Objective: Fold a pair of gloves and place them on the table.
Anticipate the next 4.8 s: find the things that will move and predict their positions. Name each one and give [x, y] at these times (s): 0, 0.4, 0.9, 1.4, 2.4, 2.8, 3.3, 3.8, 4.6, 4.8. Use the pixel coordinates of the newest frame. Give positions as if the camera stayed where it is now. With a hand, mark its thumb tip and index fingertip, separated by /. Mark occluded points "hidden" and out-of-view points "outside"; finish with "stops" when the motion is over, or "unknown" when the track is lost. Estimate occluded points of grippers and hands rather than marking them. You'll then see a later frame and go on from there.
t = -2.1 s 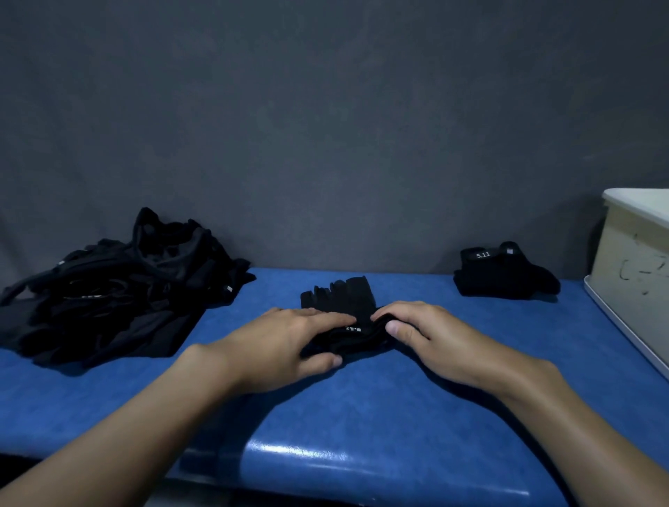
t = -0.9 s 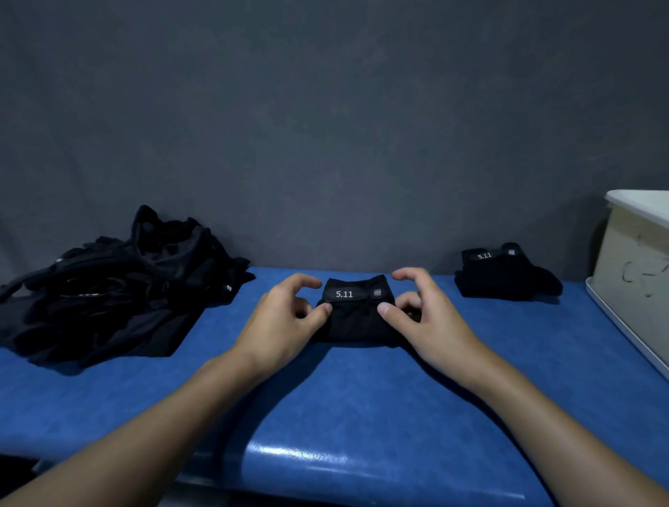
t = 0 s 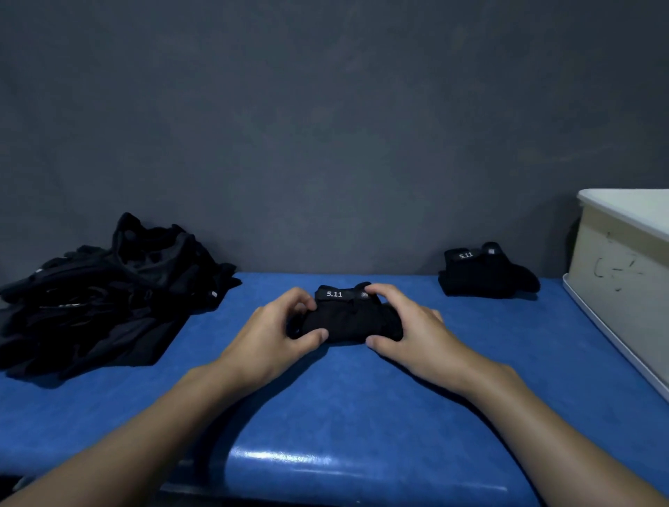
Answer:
pair of black fingerless gloves: [348, 317] [435, 318] [494, 316] [499, 311] [509, 312] stops
black fingerless glove: hidden hidden hidden hidden hidden hidden [179, 272] [183, 259] [308, 334] [340, 337]
left hand: [325, 331]/[314, 313] [421, 332]/[405, 311] [489, 324]/[471, 303] [496, 318]/[475, 300] [280, 303]/[269, 293] [175, 305]/[174, 274] [162, 287]/[168, 259] [128, 285]/[156, 265] [277, 305]/[280, 290] [297, 319]/[296, 306]
right hand: [366, 334]/[366, 286] [457, 336]/[455, 287] [509, 329]/[524, 278] [513, 324]/[532, 278] [290, 321]/[302, 289] [206, 314]/[219, 287] [169, 275]/[158, 244] [180, 235]/[170, 229] [309, 318]/[295, 288] [342, 342]/[327, 296]

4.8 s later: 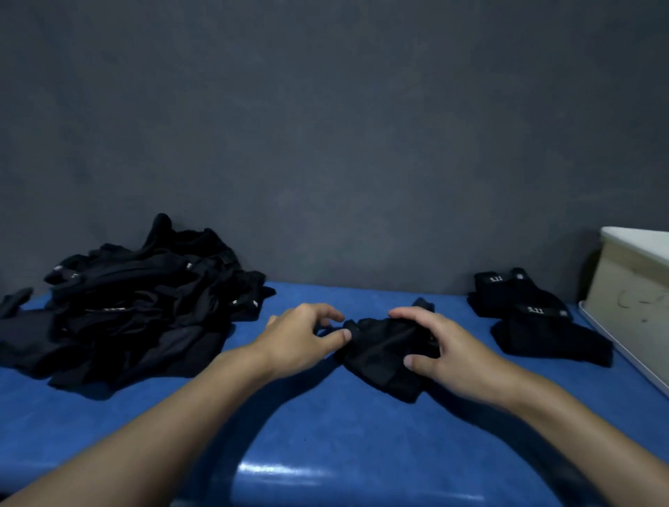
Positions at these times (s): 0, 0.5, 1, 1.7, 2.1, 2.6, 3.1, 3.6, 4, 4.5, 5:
black fingerless glove: [388, 353] [406, 368] [401, 373] [394, 364] [388, 362] [388, 374] [392, 389] stops
black fingerless glove: hidden hidden hidden hidden hidden hidden [242, 292] [263, 299] [282, 292] [312, 291] [365, 296]
left hand: [352, 334]/[344, 320] [354, 320]/[361, 305] [397, 342]/[385, 339] [387, 364]/[374, 336] [380, 379]/[366, 333] [291, 322]/[287, 308] [251, 332]/[245, 295] [234, 332]/[247, 324] [237, 318]/[245, 311] [283, 299]/[287, 266] [339, 297]/[338, 253]
right hand: [400, 359]/[384, 312] [419, 364]/[416, 333] [418, 328]/[413, 328] [410, 365]/[404, 342] [402, 394]/[392, 347] [343, 348]/[335, 336] [269, 332]/[268, 306] [274, 291]/[266, 304] [301, 293]/[294, 283] [346, 298]/[334, 277] [389, 316]/[386, 258]

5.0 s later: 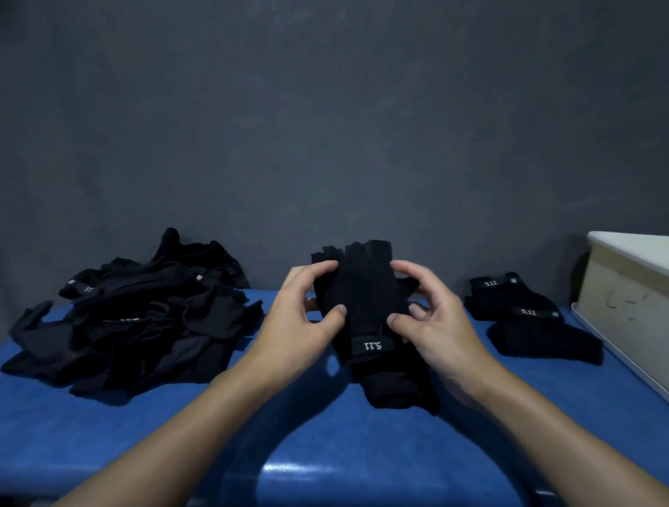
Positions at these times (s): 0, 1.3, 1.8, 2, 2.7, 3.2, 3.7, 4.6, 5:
black fingerless glove: [367, 301] [392, 346] [392, 352] [400, 354] [406, 350] [390, 350] [391, 342] stops
left hand: [342, 303]/[340, 261] [380, 349]/[360, 300] [376, 346]/[359, 320] [385, 346]/[379, 332] [412, 375]/[405, 363] [354, 338]/[357, 325] [362, 340]/[360, 317] [367, 344]/[362, 328] [385, 366]/[384, 343]
right hand: [389, 319]/[385, 265] [417, 364]/[400, 324] [410, 352]/[405, 325] [441, 336]/[433, 329] [437, 339]/[436, 347] [417, 345]/[407, 336] [412, 347]/[408, 317] [418, 335]/[410, 321] [410, 355]/[403, 345]

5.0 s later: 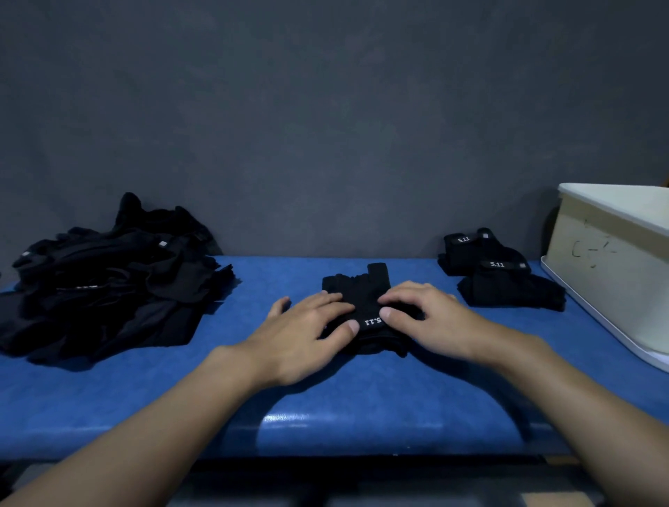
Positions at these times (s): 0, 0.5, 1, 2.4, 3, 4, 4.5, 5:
black fingerless glove: [368, 337] [368, 331] [363, 320] [357, 312] [380, 320] [523, 331] [518, 323] [517, 320]
black fingerless glove: [361, 300] [361, 298] [359, 296] [356, 295] [379, 306] [524, 318] [520, 309] [522, 306]
left hand: [352, 320]/[353, 300] [352, 329]/[351, 304] [356, 346]/[357, 308] [334, 283]/[322, 279] [367, 315]/[346, 302] [530, 330]/[515, 314] [532, 327]/[515, 312] [529, 321]/[515, 304]
right hand: [376, 308]/[372, 300] [384, 349]/[371, 311] [395, 322]/[385, 325] [370, 286]/[382, 271] [393, 320]/[399, 277] [574, 344]/[572, 298] [569, 333]/[568, 288] [572, 327]/[585, 281]

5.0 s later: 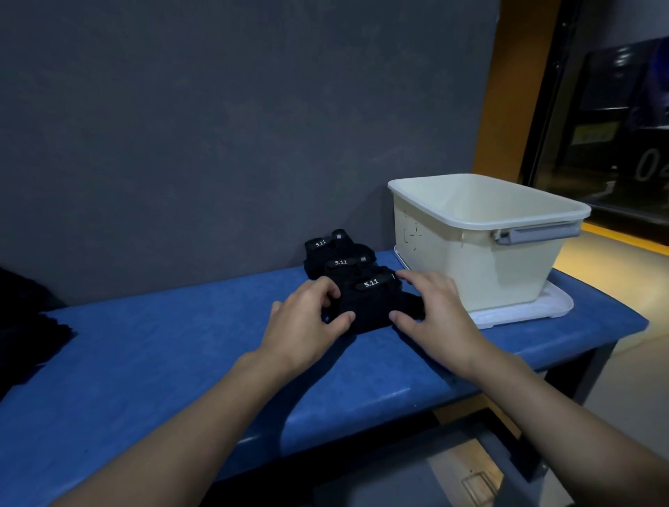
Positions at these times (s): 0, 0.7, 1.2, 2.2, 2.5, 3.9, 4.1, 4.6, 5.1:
black fingerless glove: hidden hidden outside outside [65, 327] [48, 308] [44, 315] [8, 324] [88, 364]
left hand: [352, 311]/[339, 298] [195, 319]/[180, 313] outside outside [46, 317]/[51, 299] [94, 307]/[102, 275] [75, 290]/[102, 277] [42, 277]/[44, 261] [129, 335]/[133, 326]
right hand: [390, 308]/[396, 265] [222, 318]/[222, 285] [26, 356]/[29, 319] [10, 287]/[43, 281] [121, 294]/[101, 272] [149, 305]/[101, 285] [140, 286]/[139, 260] [138, 294]/[134, 262] [168, 330]/[173, 292]

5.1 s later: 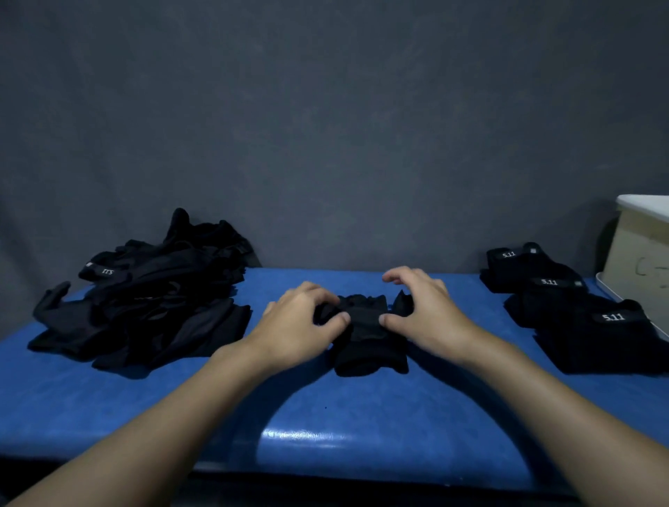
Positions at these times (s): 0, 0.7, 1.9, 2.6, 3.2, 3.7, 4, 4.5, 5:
black fingerless glove: [368, 335] [341, 345] [289, 338] stops
black fingerless glove: hidden hidden [228, 322] [235, 316] [283, 300] [355, 300] [365, 316] [360, 307] [367, 313]
left hand: [348, 309]/[342, 301] [296, 300]/[295, 282] [204, 318]/[218, 302] [207, 336]/[220, 305] [248, 261]/[247, 277] [335, 267]/[330, 257] [356, 269]/[353, 257] [331, 275]/[324, 250] [330, 299]/[329, 271]
right hand: [377, 313]/[381, 277] [317, 306]/[315, 297] [253, 339]/[242, 321] [251, 313]/[252, 315] [308, 257]/[306, 259] [379, 269]/[381, 265] [378, 290]/[380, 282] [387, 276]/[398, 285] [376, 294]/[380, 290]

